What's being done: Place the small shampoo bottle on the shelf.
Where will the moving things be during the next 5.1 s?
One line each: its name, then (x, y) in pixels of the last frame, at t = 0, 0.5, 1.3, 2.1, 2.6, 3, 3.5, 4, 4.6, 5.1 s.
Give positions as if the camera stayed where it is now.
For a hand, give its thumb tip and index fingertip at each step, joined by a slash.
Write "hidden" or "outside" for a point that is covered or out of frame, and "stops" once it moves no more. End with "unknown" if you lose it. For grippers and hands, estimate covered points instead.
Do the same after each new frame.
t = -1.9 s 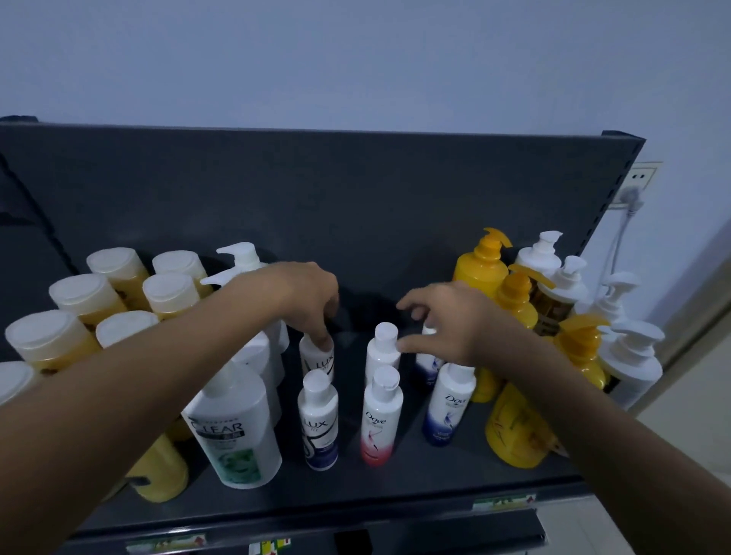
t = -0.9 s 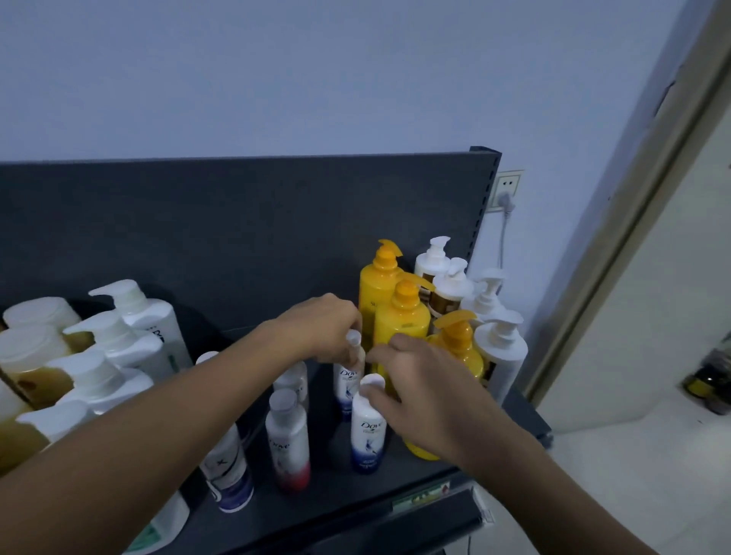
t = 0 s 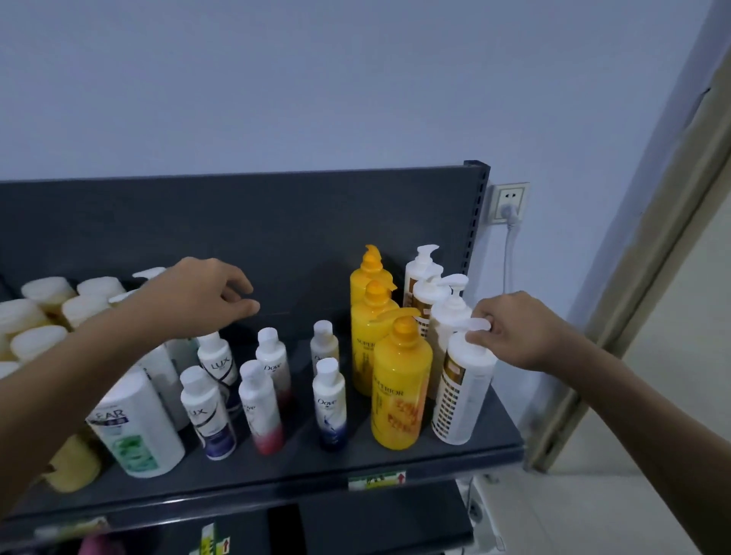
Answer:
yellow Herbal shampoo bottle: (69, 463) (69, 463) (69, 463) (14, 434) outside stops
yellow Herbal shampoo bottle: (47, 445) (47, 445) (47, 445) (38, 427) stops
yellow Herbal shampoo bottle: hidden hidden outside outside outside outside outside stops
yellow Herbal shampoo bottle: hidden hidden (13, 349) (13, 349) (13, 349) (27, 352) (47, 350) (61, 349) stops
white pump bottle with brown label: (464, 385) (432, 399) hidden hidden hidden hidden hidden hidden hidden hidden
left hand: (259, 303)/(252, 295) (116, 321)/(113, 314) outside outside outside outside/(8, 325) outside/(11, 326) outside/(4, 289) (21, 315)/(50, 295) (23, 266)/(29, 272)
right hand: (469, 330)/(480, 331) (325, 288)/(341, 260) outside outside outside (12, 358)/(36, 333) (21, 356)/(61, 335) (49, 310)/(69, 291) (65, 320)/(79, 290) (52, 271)/(76, 257)

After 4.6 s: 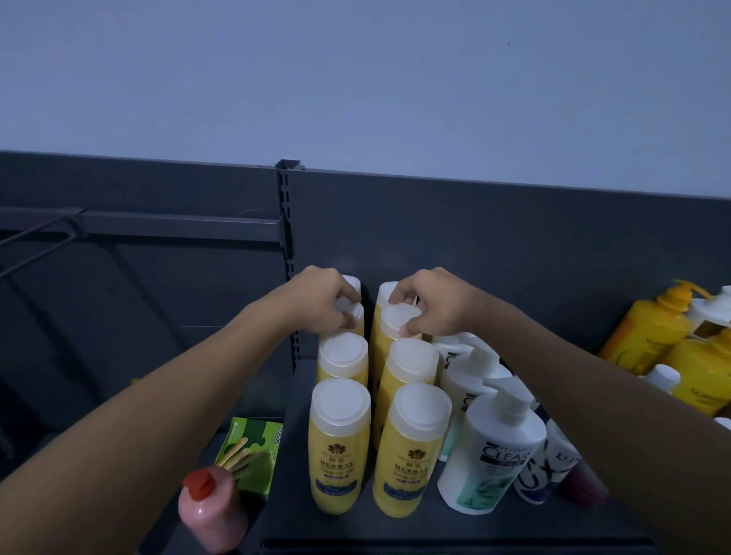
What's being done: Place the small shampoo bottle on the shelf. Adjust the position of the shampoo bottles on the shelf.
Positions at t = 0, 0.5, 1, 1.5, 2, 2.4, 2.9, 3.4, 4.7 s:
small white and purple Lux bottle: (548, 463) (548, 463) (548, 463) (548, 463) (548, 463) (548, 463) (548, 463) (548, 463) (564, 461)
white Clear pump bottle: (490, 451) (490, 451) (490, 451) (490, 451) (490, 451) (481, 454) (480, 455) (477, 456) (469, 463)
left hand: (357, 320)/(360, 298) (356, 266)/(345, 271) (361, 280)/(350, 281) (359, 283)/(342, 284) (482, 317)/(482, 308) (498, 355)/(496, 332) (499, 354)/(495, 335) (475, 322)/(480, 303) (460, 291)/(464, 280)
right hand: (400, 331)/(393, 296) (388, 276)/(392, 260) (388, 292)/(389, 285) (390, 278)/(400, 262) (515, 399)/(512, 375) (507, 412)/(501, 386) (514, 406)/(505, 385) (515, 403)/(506, 385) (578, 424)/(564, 393)

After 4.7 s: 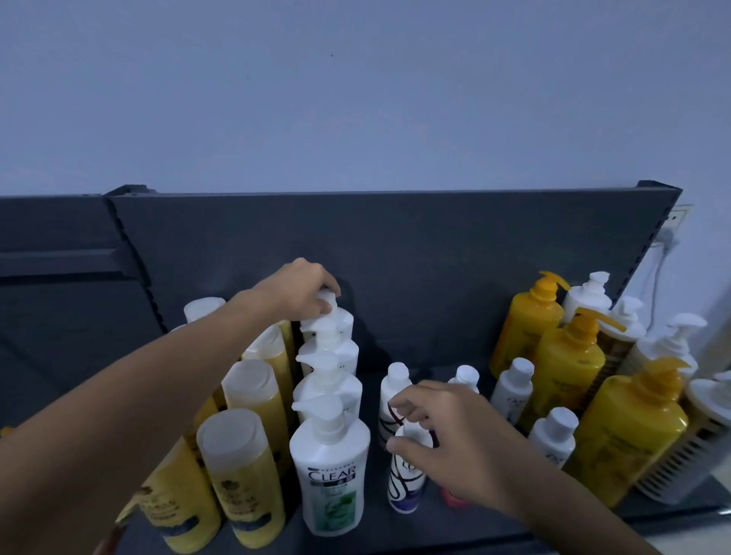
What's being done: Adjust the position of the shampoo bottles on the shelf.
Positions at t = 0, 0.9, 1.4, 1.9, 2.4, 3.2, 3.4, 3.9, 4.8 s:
small white and blue Dove bottle: (549, 443) (549, 443) (549, 443) (549, 443) (549, 443) (542, 456) (531, 454) (520, 453) (514, 459)
small white and blue Dove bottle: (512, 391) (512, 391) (512, 391) (512, 391) (512, 391) (522, 408) (514, 397) (505, 396) (506, 388)
small white and pink Dove bottle: (464, 380) (464, 380) (464, 380) (467, 397) (450, 398) (464, 397) stops
small white Lux bottle: (394, 396) (394, 396) (394, 396) (404, 398) (403, 394) (408, 386) stops
small white and pink Dove bottle: (456, 496) (472, 464) (472, 461) (466, 460) stops
small white and purple Lux bottle: (408, 469) (417, 471) (421, 474) (442, 470) stops
left hand: (327, 302)/(336, 291) (417, 432)/(431, 411) (421, 432)/(422, 405) (409, 382)/(405, 357) (393, 367)/(406, 358) (527, 380)/(529, 371) (518, 371)/(522, 366) (508, 370)/(513, 374) (603, 353)/(569, 311)
right hand: (383, 434)/(385, 402) (476, 428)/(467, 405) (484, 429)/(472, 412) (458, 390)/(458, 371) (441, 378)/(442, 365) (551, 425)/(543, 401) (545, 424)/(535, 398) (532, 416)/(531, 398) (656, 395)/(634, 350)

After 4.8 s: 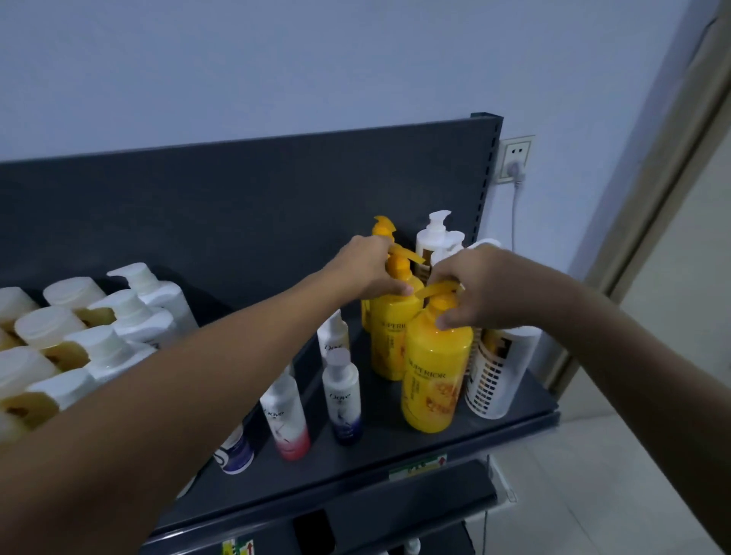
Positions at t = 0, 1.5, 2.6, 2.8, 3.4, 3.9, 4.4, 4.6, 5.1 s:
large yellow pump bottle: (435, 366) (419, 364) (413, 372) stops
white pump bottle with brown label: (500, 368) (500, 368) (500, 368) (500, 368) (523, 355) (516, 356) (504, 356) (498, 355) (497, 353)
left hand: (412, 288)/(392, 253) (399, 251)/(378, 232) (390, 204)/(391, 193) (486, 227)/(475, 213) (500, 254)/(485, 242) (497, 252)/(481, 245) (494, 250)/(481, 236) (494, 253)/(481, 240) (454, 228)/(450, 218)
right hand: (430, 320)/(425, 281) (405, 315)/(406, 279) (453, 292)/(448, 244) (504, 287)/(496, 256) (509, 301)/(496, 283) (504, 299)/(488, 285) (495, 298)/(483, 290) (491, 298)/(483, 292) (506, 261)/(497, 255)

